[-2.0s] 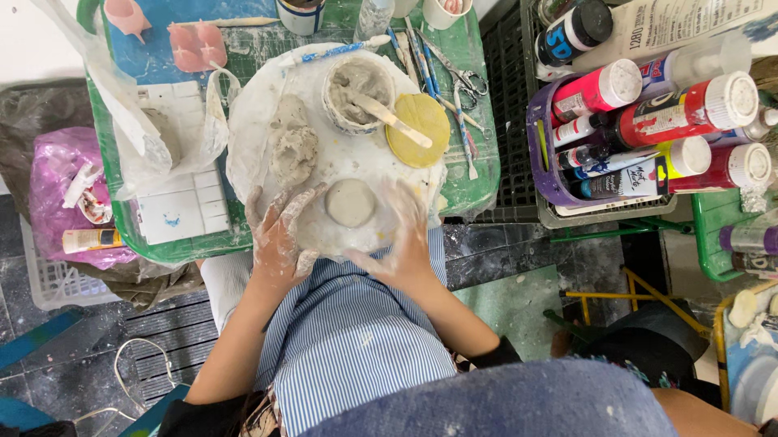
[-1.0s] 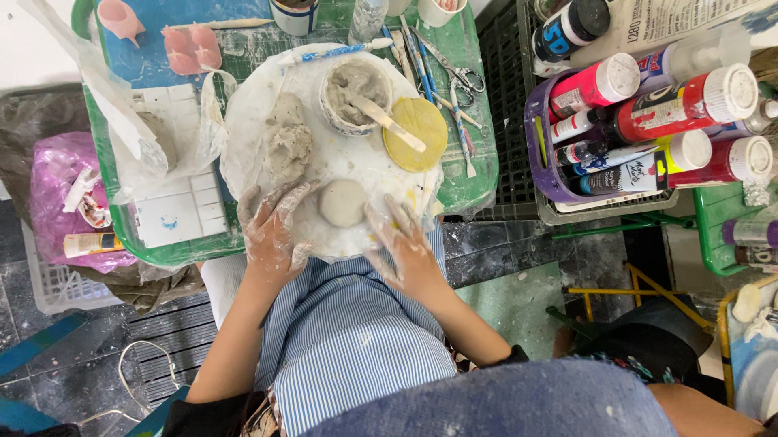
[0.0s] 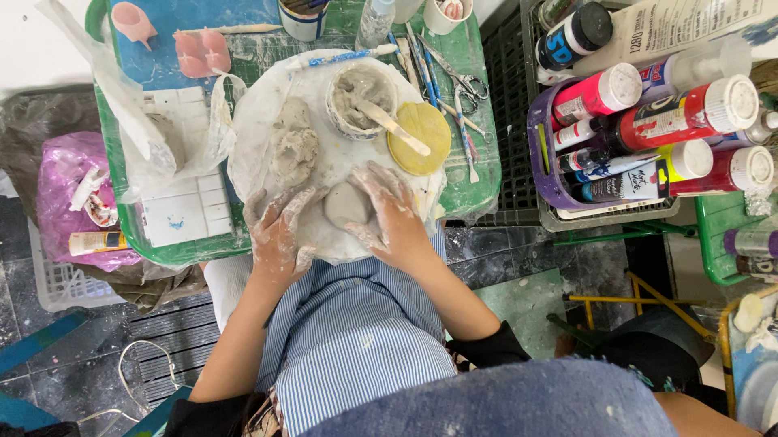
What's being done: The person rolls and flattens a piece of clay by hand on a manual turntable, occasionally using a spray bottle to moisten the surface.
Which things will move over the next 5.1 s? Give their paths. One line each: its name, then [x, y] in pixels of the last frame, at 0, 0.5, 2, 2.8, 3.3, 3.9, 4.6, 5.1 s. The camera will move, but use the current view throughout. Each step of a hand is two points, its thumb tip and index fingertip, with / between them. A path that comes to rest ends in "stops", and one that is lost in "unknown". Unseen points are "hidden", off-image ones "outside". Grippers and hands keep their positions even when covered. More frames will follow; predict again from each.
left hand: [322, 239]/[305, 191] [310, 249]/[296, 192] [258, 241]/[283, 195] [286, 230]/[288, 191] [275, 236]/[289, 191] [280, 228]/[286, 185] [285, 224]/[285, 186] [293, 226]/[291, 195]
right hand: [344, 226]/[360, 171] [358, 207]/[362, 173] [342, 234]/[356, 182] [337, 262]/[329, 225] [370, 242]/[370, 216] [358, 262]/[366, 215] [333, 239]/[354, 170] [355, 222]/[371, 190]

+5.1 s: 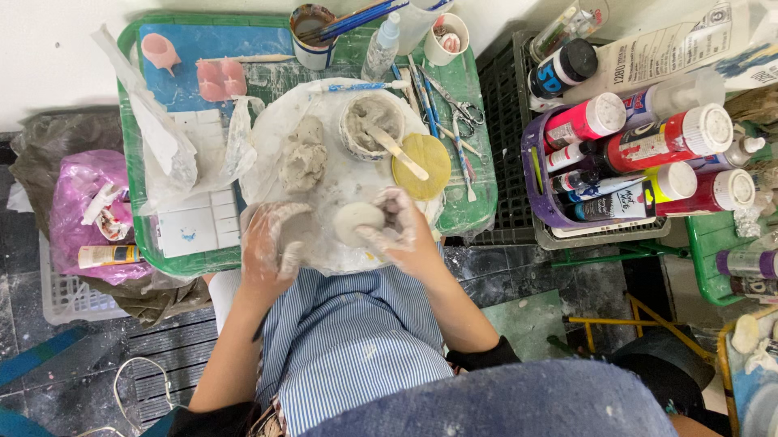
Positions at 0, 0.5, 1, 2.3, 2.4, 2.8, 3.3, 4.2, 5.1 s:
round grey clay disc: [359, 225] [346, 232] [344, 234] [339, 237] [338, 239] [342, 240] [338, 239] [319, 227] [321, 226]
left hand: [302, 236]/[300, 208] [308, 190]/[374, 182] [283, 187]/[371, 179] [266, 187]/[365, 184] [266, 188]/[366, 184] [278, 190]/[357, 194] [264, 183]/[355, 178] [223, 222]/[307, 166] [226, 216]/[304, 165]
right hand: [359, 233]/[374, 203] [358, 238]/[367, 205] [350, 247]/[351, 208] [324, 285]/[320, 254] [330, 295]/[326, 266] [322, 274]/[327, 230] [330, 285]/[342, 237] [331, 275]/[342, 247] [358, 250]/[369, 219]

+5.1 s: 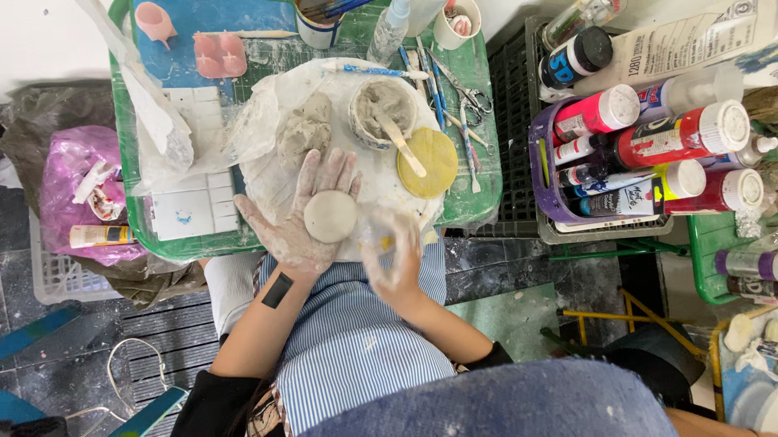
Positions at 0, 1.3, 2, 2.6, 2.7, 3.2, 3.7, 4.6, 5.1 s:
round grey clay disc: [329, 216] [336, 237] [338, 239] [335, 237] [338, 239] [342, 238] [335, 233] [303, 214] [300, 216]
left hand: [232, 202]/[315, 153] [283, 185]/[365, 167] [288, 183]/[367, 183] [279, 176]/[374, 177] [278, 178]/[372, 178] [281, 180]/[376, 181] [275, 176]/[374, 173] [242, 161]/[343, 147] [237, 162]/[338, 149]
right hand: [365, 242]/[377, 211] [325, 263]/[339, 208] [329, 257]/[336, 210] [318, 302]/[313, 266] [335, 290]/[328, 250] [339, 279]/[333, 244] [346, 283]/[338, 247] [464, 102]/[477, 83] [383, 43]/[399, 21]

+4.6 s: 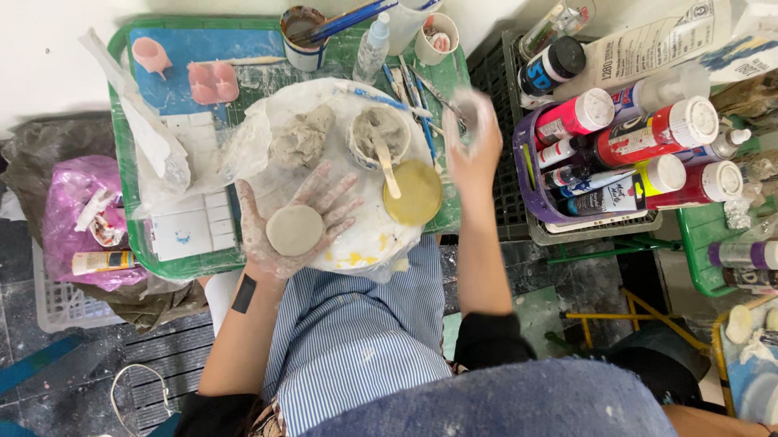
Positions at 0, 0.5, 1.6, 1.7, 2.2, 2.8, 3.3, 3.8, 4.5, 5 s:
clear spray bottle with blue top: [372, 49] [370, 43] [355, 257] [353, 265] [378, 253] [458, 88] [383, 54] [372, 62] stops
left hand: [232, 180]/[331, 162] [227, 181]/[326, 165] [229, 189]/[334, 176] [230, 189]/[333, 176] [229, 185]/[331, 171] [234, 186]/[334, 176] [232, 186]/[333, 176] [238, 190]/[332, 168] [232, 203]/[318, 172] [229, 199]/[320, 171]
right hand: [447, 113]/[458, 95] [366, 60]/[381, 37] [348, 269]/[341, 235] [345, 280]/[343, 243] [361, 262]/[370, 233] [431, 92]/[463, 58] [372, 70]/[379, 28] [379, 286]/[406, 245] [294, 292]/[288, 239] [311, 295]/[302, 247]

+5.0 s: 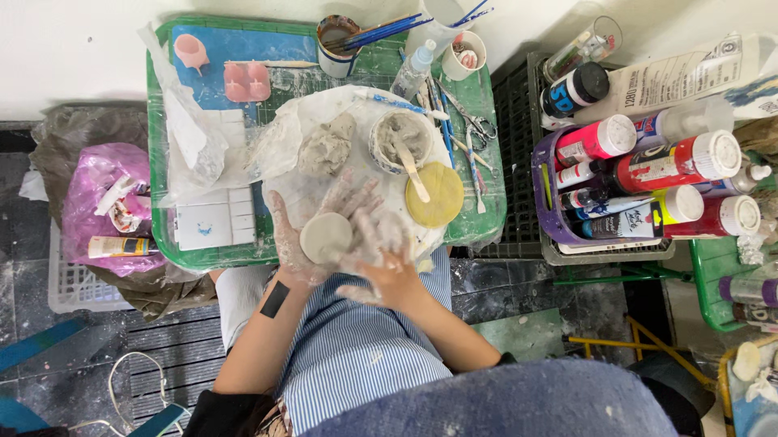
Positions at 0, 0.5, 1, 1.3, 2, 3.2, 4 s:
round grey clay disc: [326, 238] [321, 235] [317, 233] [328, 242] [324, 232] [332, 237] [360, 226]
right hand: [334, 293]/[330, 245] [338, 285]/[344, 229] [332, 275]/[349, 219] [317, 269]/[329, 213] [344, 270]/[355, 215] [336, 268]/[351, 210] [369, 237]/[383, 220]

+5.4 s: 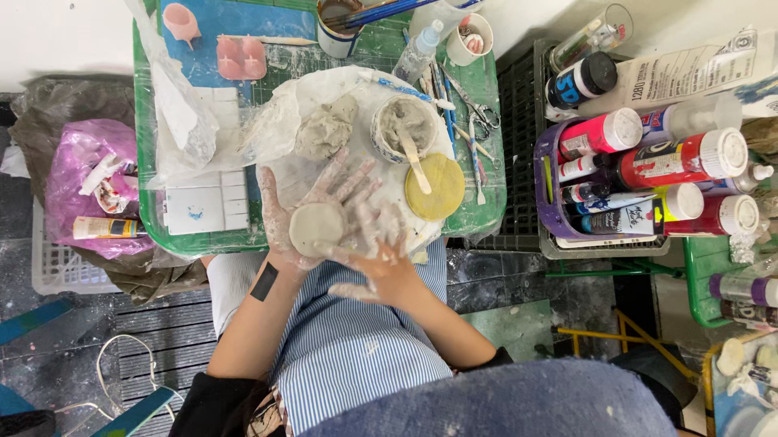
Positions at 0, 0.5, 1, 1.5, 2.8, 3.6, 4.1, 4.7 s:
round grey clay disc: [316, 229] [314, 228] [322, 236] [314, 227] [337, 254] [407, 240] [399, 230] [375, 236]
left hand: [256, 168]/[350, 150] [253, 166]/[349, 149] [269, 170]/[365, 162] [244, 176]/[348, 150] [268, 174]/[371, 164] [337, 162]/[294, 104] [364, 225]/[335, 171] [398, 264]/[369, 199]
right hand: [326, 293]/[321, 241] [335, 272]/[335, 226] [335, 296]/[322, 265] [335, 291]/[340, 234] [331, 274]/[354, 238] [433, 232]/[422, 213] [426, 233]/[420, 210] [397, 233]/[396, 209]

